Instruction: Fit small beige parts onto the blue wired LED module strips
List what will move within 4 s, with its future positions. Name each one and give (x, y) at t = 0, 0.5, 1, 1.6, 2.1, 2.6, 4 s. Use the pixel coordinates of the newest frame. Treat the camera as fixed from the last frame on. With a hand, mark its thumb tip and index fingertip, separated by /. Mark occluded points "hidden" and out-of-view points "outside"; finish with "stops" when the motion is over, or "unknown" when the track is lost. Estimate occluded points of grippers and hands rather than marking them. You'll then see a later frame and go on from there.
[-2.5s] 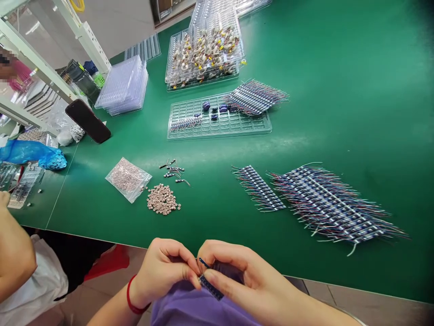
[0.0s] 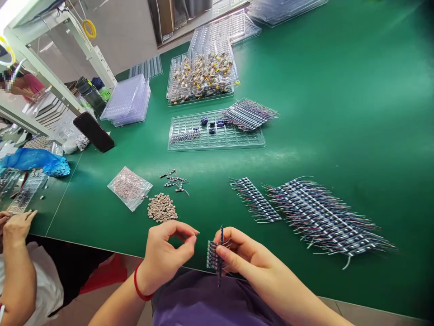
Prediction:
short blue wired LED module strip: (215, 256) (213, 267) (212, 269) (212, 271) (213, 272) (214, 275) (215, 285)
left hand: (191, 237)/(194, 238) (206, 262)/(200, 256) (204, 264)/(200, 260) (209, 271)/(201, 263) (210, 275)/(205, 268) (211, 278)/(206, 268) (207, 276)/(209, 278)
right hand: (216, 245)/(215, 249) (212, 260)/(213, 269) (210, 260)/(213, 271) (215, 263)/(221, 278) (218, 265)/(222, 281) (218, 265)/(224, 283) (211, 269)/(219, 286)

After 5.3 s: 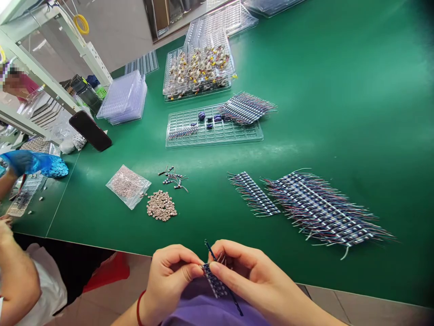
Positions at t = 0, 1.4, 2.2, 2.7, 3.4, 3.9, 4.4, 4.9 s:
left hand: (205, 268)/(204, 270) (203, 270)/(203, 274) (203, 269)/(203, 273) (205, 272)/(203, 273) (205, 270)/(205, 282) (207, 270)/(207, 289) (204, 270)/(204, 272) (203, 267)/(205, 271)
right hand: (203, 262)/(216, 274) (201, 262)/(216, 274) (202, 263)/(215, 274) (205, 267)/(216, 277) (207, 269)/(218, 285) (210, 276)/(215, 292) (204, 264)/(211, 267) (212, 273)/(218, 272)

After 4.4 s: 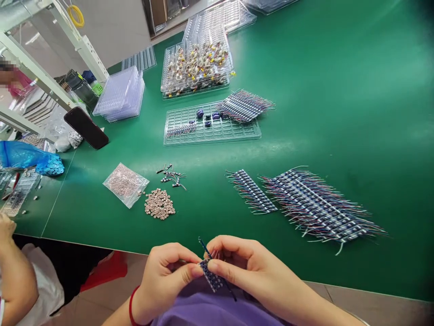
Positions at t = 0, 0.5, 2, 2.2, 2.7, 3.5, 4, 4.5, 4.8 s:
short blue wired LED module strip: (212, 276) (218, 288) (211, 251) (209, 260) (211, 269) (209, 269) (209, 273) (211, 277) (210, 277)
left hand: (203, 269)/(203, 271) (201, 266)/(203, 270) (198, 247)/(196, 247) (204, 258)/(198, 255) (206, 268)/(203, 265) (199, 267)/(205, 259) (200, 266)/(203, 266) stops
right hand: (203, 263)/(210, 265) (211, 272)/(217, 271) (211, 240)/(213, 246) (209, 251)/(211, 258) (210, 258)/(212, 271) (213, 259)/(217, 275) (210, 261)/(216, 278) (204, 260)/(216, 276) (204, 259)/(217, 276)

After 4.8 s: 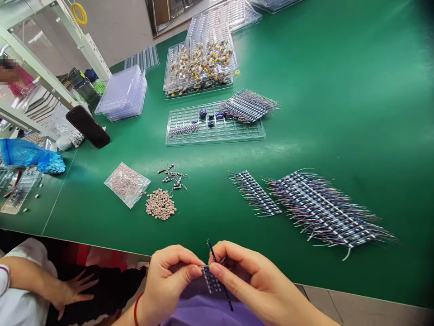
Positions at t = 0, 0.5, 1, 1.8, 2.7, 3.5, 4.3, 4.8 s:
short blue wired LED module strip: (212, 279) (214, 280) (213, 281) (213, 275) (219, 247) (218, 247) (219, 245) (214, 246)
left hand: (203, 268)/(203, 270) (207, 270)/(205, 272) (208, 270)/(208, 278) (205, 265)/(205, 272) (177, 188)/(179, 187) (170, 202)/(175, 204) (173, 201)/(177, 201) (177, 205)/(174, 203)
right hand: (206, 261)/(219, 279) (207, 264)/(219, 281) (209, 267)/(224, 284) (207, 265)/(216, 271) (216, 235)/(220, 242) (215, 235)/(224, 245) (217, 235)/(225, 244) (211, 234)/(219, 245)

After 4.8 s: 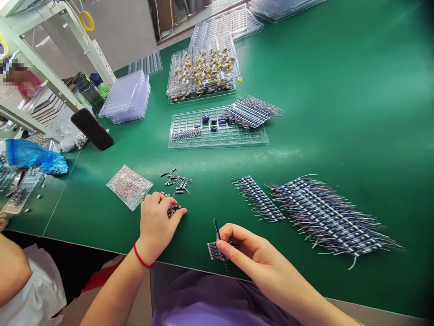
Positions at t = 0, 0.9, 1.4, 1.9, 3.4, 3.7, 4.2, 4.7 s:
short blue wired LED module strip: (216, 251) (213, 251) (208, 245) (195, 204) (185, 208) stops
left hand: (179, 209)/(176, 206) (203, 247)/(205, 250) (191, 245)/(195, 244) (177, 227)/(177, 222) (178, 236)/(178, 234) stops
right hand: (214, 239)/(222, 250) (212, 245)/(217, 252) (208, 240)/(210, 243) (190, 208)/(193, 213) stops

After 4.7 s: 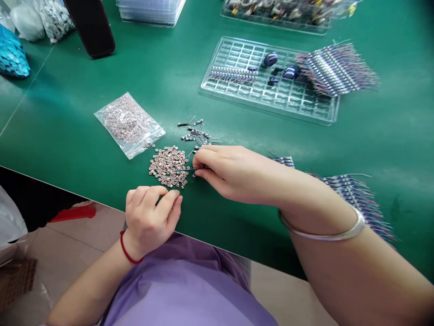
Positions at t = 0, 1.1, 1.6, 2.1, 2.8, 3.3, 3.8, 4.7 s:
short blue wired LED module strip: (195, 168) hidden hidden hidden (216, 229) (218, 246) (223, 255) (221, 264)
left hand: (177, 197)/(177, 194) (176, 196)/(177, 194) (176, 197)/(177, 195) (178, 198)/(177, 195) (202, 226)/(200, 219) (207, 244)/(206, 240) (209, 249)/(208, 244) (215, 264)/(213, 256)
right hand: (200, 171)/(202, 179) (200, 170)/(200, 179) (204, 173)/(199, 183) (206, 174)/(198, 185) (216, 216)/(220, 222) (216, 235)/(218, 238) (214, 244)/(231, 246) (230, 256)/(218, 251)

